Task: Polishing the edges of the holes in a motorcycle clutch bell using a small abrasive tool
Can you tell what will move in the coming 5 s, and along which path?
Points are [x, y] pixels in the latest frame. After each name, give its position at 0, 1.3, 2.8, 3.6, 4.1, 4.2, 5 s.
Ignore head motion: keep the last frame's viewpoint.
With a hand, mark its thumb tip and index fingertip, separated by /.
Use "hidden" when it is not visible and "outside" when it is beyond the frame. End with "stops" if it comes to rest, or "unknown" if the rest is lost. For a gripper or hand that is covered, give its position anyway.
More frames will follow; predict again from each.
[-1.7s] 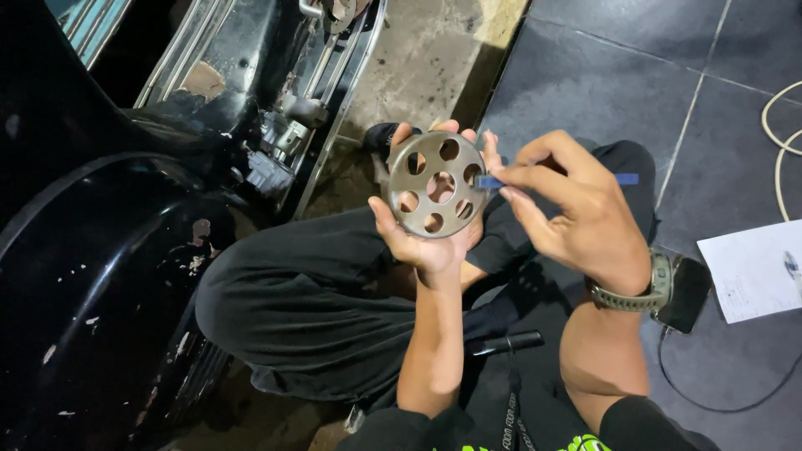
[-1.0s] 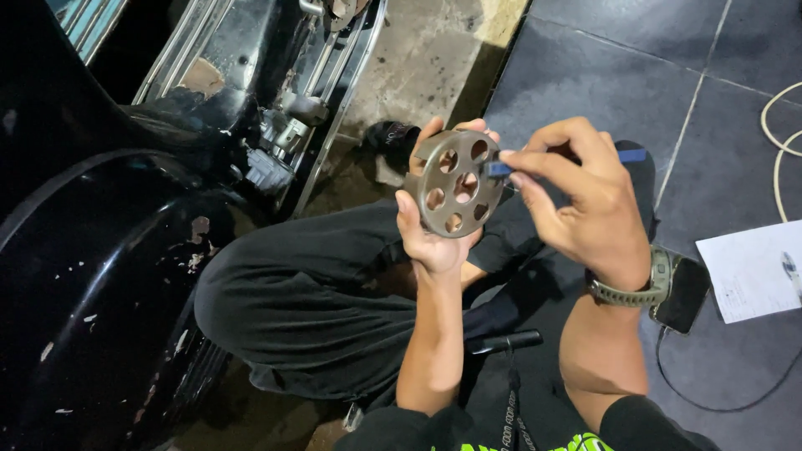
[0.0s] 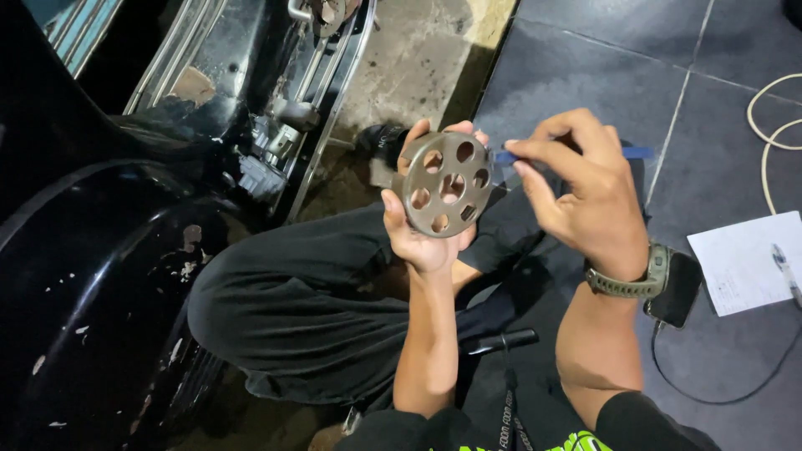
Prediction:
small blue-handled abrasive brush: [570, 155] [576, 143] [566, 135] [551, 143] [543, 145] [553, 143] [554, 147]
right hand: [523, 172]/[513, 151] [557, 153]/[553, 128] [524, 160]/[512, 141] [515, 176]/[491, 155] [507, 181]/[487, 156] [510, 174]/[495, 150] [515, 182]/[499, 157]

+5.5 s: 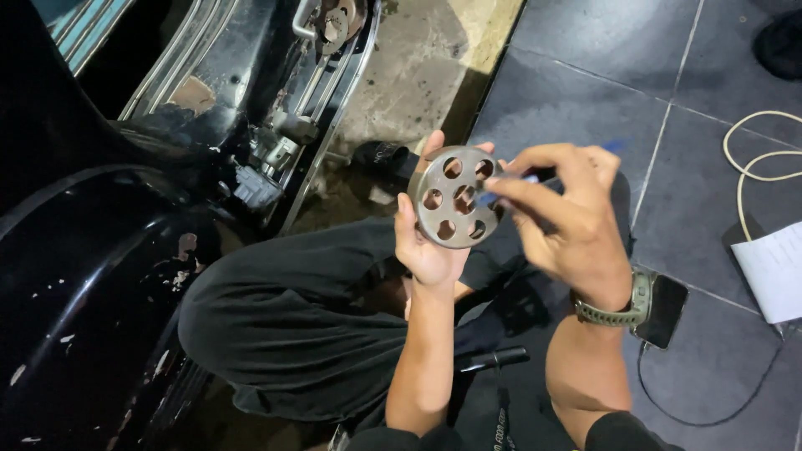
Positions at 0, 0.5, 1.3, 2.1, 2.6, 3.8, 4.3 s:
round metal clutch bell with holes: [459, 197] [478, 209] [484, 205] [471, 206] [474, 201] stops
small blue-handled abrasive brush: [546, 173] [553, 177] [578, 182] [601, 166] [567, 162] [575, 159] [574, 161]
left hand: [403, 197]/[441, 134] [425, 202]/[478, 148] [441, 200]/[473, 148] [412, 188]/[471, 148] [414, 185]/[472, 144] [411, 185]/[477, 149] [413, 187]/[461, 150]
right hand: [509, 212]/[491, 189] [520, 213]/[498, 188] [532, 185]/[529, 163] [548, 180]/[543, 157] [528, 202]/[509, 177] [542, 198]/[521, 176] [535, 200]/[520, 177]

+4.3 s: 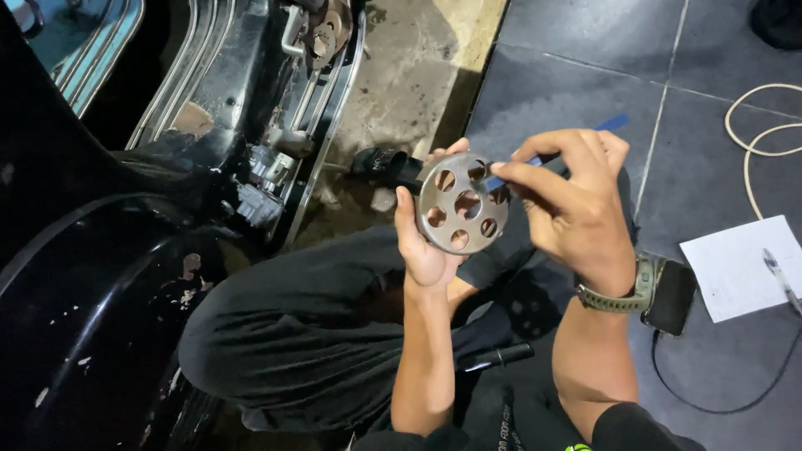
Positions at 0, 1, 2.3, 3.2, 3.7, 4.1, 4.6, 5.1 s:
round metal clutch bell with holes: [464, 203] [457, 204] [445, 205] [450, 205] stops
small blue-handled abrasive brush: [550, 155] [546, 148] [529, 158] [535, 158] [529, 164] [529, 164] [533, 162] [538, 162]
left hand: [397, 192]/[442, 152] [389, 194]/[430, 154] [382, 205]/[418, 157] [389, 203]/[423, 156] [392, 202]/[421, 158] [387, 203]/[424, 155] [385, 203]/[421, 156] [393, 204]/[422, 161]
right hand: [517, 196]/[498, 175] [518, 192]/[496, 166] [496, 192]/[480, 174] [506, 194]/[487, 172] [496, 199]/[480, 181] [499, 197]/[483, 183] [502, 194]/[488, 178] [505, 194]/[492, 178]

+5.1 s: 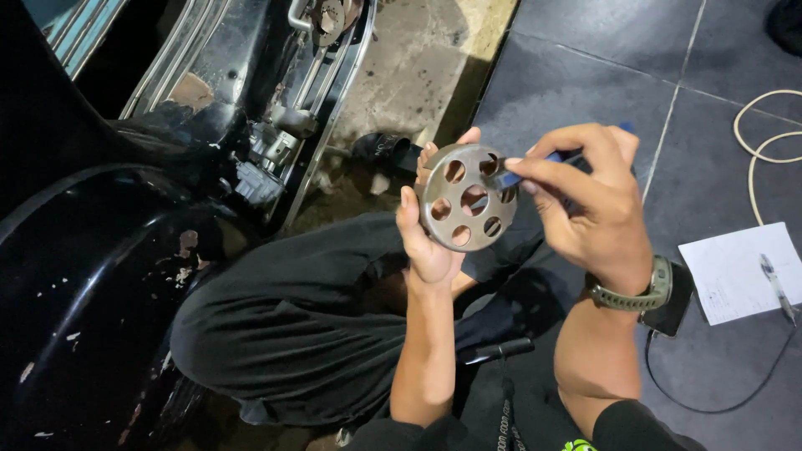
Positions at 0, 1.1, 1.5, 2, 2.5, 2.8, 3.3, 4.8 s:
small blue-handled abrasive brush: [561, 155] [561, 155] [559, 161] [552, 163] [573, 153] [568, 156] [578, 160] [583, 168]
right hand: [523, 187]/[511, 169] [525, 185]/[513, 167] [525, 197]/[503, 176] [518, 202]/[493, 178] [532, 185]/[514, 164] [522, 189]/[509, 170] [531, 193]/[515, 171] [538, 193]/[522, 169]

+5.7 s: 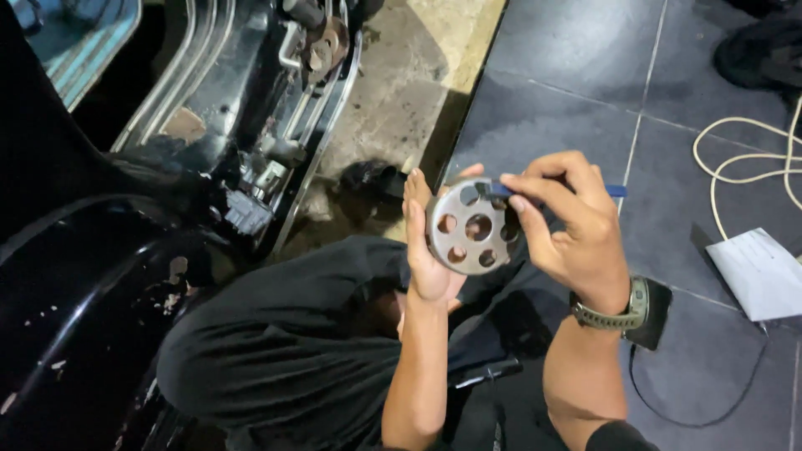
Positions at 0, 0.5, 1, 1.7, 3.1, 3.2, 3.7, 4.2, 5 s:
round metal clutch bell with holes: [474, 225] [462, 220] [462, 220] [457, 209] [461, 213] [462, 212] [453, 216] stops
small blue-handled abrasive brush: [554, 190] [538, 208] [534, 212] [546, 194] [547, 185] [542, 184] [555, 185] [537, 188] [551, 191]
left hand: [411, 201]/[437, 159] [401, 197]/[442, 160] [406, 200]/[427, 158] [389, 197]/[446, 151] [399, 201]/[453, 156] [401, 200]/[454, 161] [388, 203]/[448, 158] stops
right hand: [515, 204]/[507, 182] [498, 227]/[484, 206] [497, 228]/[485, 209] [525, 199]/[515, 178] [518, 218]/[496, 199] [514, 222]/[494, 202] [528, 212]/[509, 194] [512, 228]/[488, 204] [525, 225]/[502, 201]

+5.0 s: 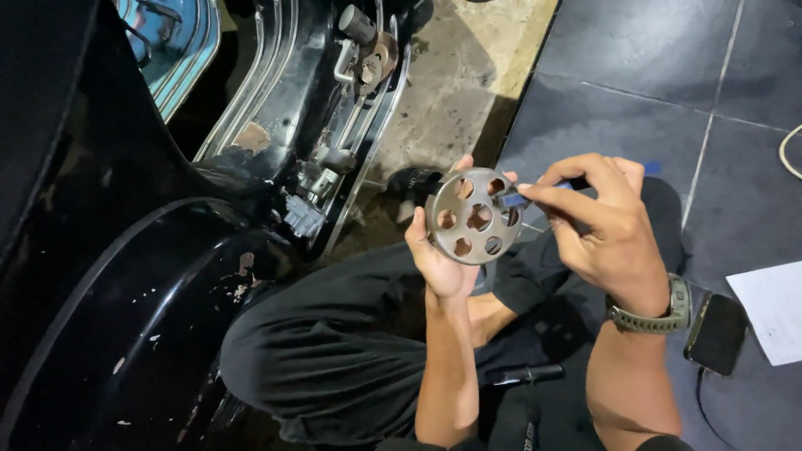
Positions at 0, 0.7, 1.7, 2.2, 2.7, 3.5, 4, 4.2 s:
round metal clutch bell with holes: [476, 215] [470, 213] [468, 206] [466, 207] [453, 213] stops
small blue-handled abrasive brush: [576, 185] [564, 194] [548, 196] [526, 220] [528, 218] [541, 220] stops
left hand: [419, 207]/[471, 160] [413, 207]/[461, 160] [411, 201]/[459, 156] [406, 205]/[453, 156] [391, 221]/[430, 161] [388, 226]/[420, 161] stops
right hand: [551, 220]/[527, 196] [541, 227]/[512, 207] [530, 233]/[496, 213] [515, 258]/[480, 241] [510, 231]/[490, 216] [523, 231]/[505, 214] stops

